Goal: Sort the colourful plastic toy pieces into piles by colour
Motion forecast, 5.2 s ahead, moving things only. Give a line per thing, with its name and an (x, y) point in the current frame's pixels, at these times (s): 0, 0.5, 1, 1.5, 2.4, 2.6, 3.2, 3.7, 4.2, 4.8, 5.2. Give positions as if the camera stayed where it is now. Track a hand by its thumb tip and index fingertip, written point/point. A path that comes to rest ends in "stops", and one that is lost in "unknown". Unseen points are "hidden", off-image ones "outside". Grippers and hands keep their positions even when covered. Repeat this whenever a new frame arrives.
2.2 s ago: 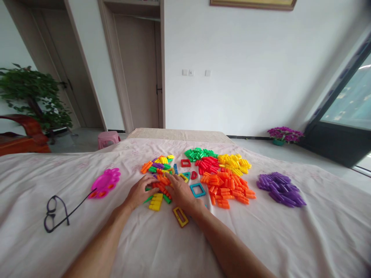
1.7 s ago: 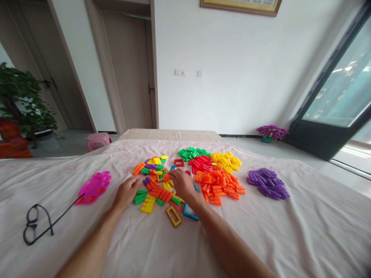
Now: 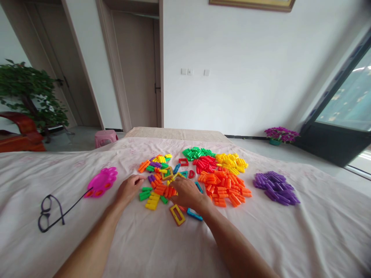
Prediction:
orange bullet block: (170, 192) (211, 166) hidden hidden hidden hidden hidden hidden hidden hidden hidden
orange bullet block: (160, 189) (160, 189) (160, 189) (160, 190) (205, 163) hidden hidden hidden hidden hidden hidden
orange bullet block: hidden hidden hidden hidden (157, 184) (157, 184) (157, 182) (165, 181) (184, 175) hidden hidden
left hand: (142, 180)/(146, 179) (143, 180)/(146, 180) (143, 180)/(146, 179) (143, 180)/(146, 179) (148, 182)/(150, 172) (151, 185)/(156, 176) (155, 188)/(152, 186) (159, 187)/(159, 183) (156, 182)/(157, 181) stops
right hand: (173, 196)/(170, 187) (209, 171)/(209, 167) (208, 166)/(206, 165) (165, 197)/(156, 186) (205, 164)/(204, 163) (220, 165)/(219, 164) (178, 184)/(174, 181) (169, 188)/(167, 184) (184, 176)/(181, 172) (231, 168)/(228, 164) (207, 164)/(202, 163)

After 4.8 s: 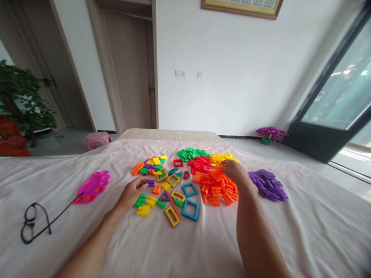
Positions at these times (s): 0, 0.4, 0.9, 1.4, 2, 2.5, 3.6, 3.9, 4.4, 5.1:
purple bullet block: (149, 183) (150, 184) (157, 188) (209, 156) (229, 166) (247, 174) stops
yellow bullet block: (166, 186) (166, 186) (166, 186) (166, 186) (166, 186) (166, 186) (169, 180) (203, 156) hidden hidden
left hand: (149, 184)/(150, 181) (149, 184)/(150, 182) (155, 190)/(155, 188) (149, 185)/(150, 184) (147, 183)/(148, 184) (137, 181)/(139, 180) stops
right hand: (224, 167)/(222, 164) (201, 164)/(196, 163) (161, 191)/(160, 188) (211, 158)/(211, 157) (242, 157)/(241, 152) (170, 185)/(162, 184) (173, 181)/(167, 177) (205, 157)/(204, 150) (229, 157)/(226, 151) (158, 193)/(153, 189)

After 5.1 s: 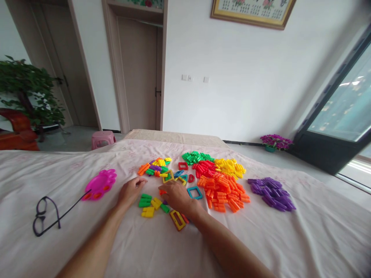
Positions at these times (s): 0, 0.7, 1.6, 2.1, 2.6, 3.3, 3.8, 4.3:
yellow bullet block: (156, 203) (156, 203) (156, 203) (156, 203) (154, 201) (226, 156) (219, 165) (219, 164)
right hand: (164, 194)/(159, 190) (167, 190)/(161, 188) (237, 174)/(232, 170) (166, 202)/(158, 197) (159, 207)/(154, 203) (226, 159)/(226, 154) (219, 169)/(216, 165) (220, 168)/(218, 166)

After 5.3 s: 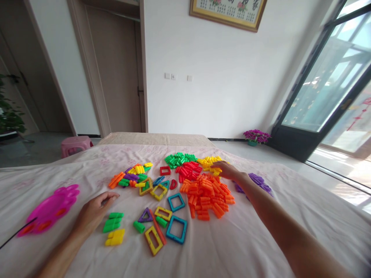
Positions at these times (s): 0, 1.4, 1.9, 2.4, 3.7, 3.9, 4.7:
right hand: (219, 175)/(211, 167) (210, 169)/(206, 168) (195, 168)/(187, 166) (170, 183)/(159, 181) (183, 153)/(182, 148) (176, 159)/(173, 155) (118, 220)/(118, 213)

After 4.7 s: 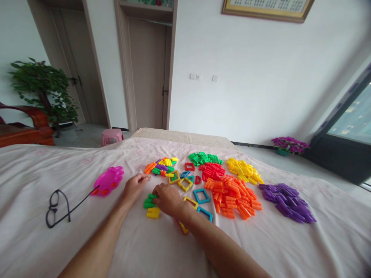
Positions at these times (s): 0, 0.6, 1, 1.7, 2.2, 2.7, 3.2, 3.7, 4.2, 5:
green bullet block: (152, 197) (195, 160) hidden hidden hidden hidden hidden hidden hidden hidden
green bullet block: (149, 204) (149, 204) (149, 204) (145, 207) (182, 167) (206, 158) hidden hidden hidden hidden
yellow square frame tile: (174, 178) (174, 178) (174, 178) (174, 178) (174, 178) (174, 178) (174, 178) (168, 182) stops
right hand: (155, 201)/(154, 195) (193, 161)/(193, 160) (200, 160)/(199, 155) (144, 213)/(147, 205) (183, 170)/(182, 166) (202, 162)/(199, 158) (184, 177)/(179, 175) (173, 183)/(168, 176) (174, 183)/(173, 181) (237, 164)/(233, 158)

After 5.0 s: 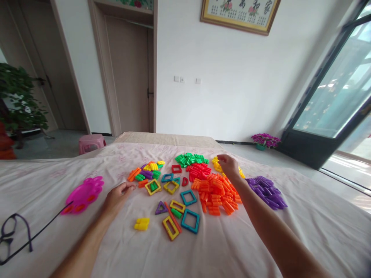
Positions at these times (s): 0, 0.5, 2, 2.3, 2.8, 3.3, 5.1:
green bullet block: (157, 175) (157, 175) (157, 175) (156, 173) (173, 164) (190, 156) hidden
green bullet block: (153, 186) (153, 186) (153, 186) (153, 186) (153, 186) (153, 186) (187, 156)
right hand: (220, 162)/(217, 157) (142, 229)/(142, 220) (181, 172)/(175, 170) (158, 176)/(159, 171) (174, 168)/(173, 162) (192, 160)/(190, 156) (184, 159)/(184, 160)

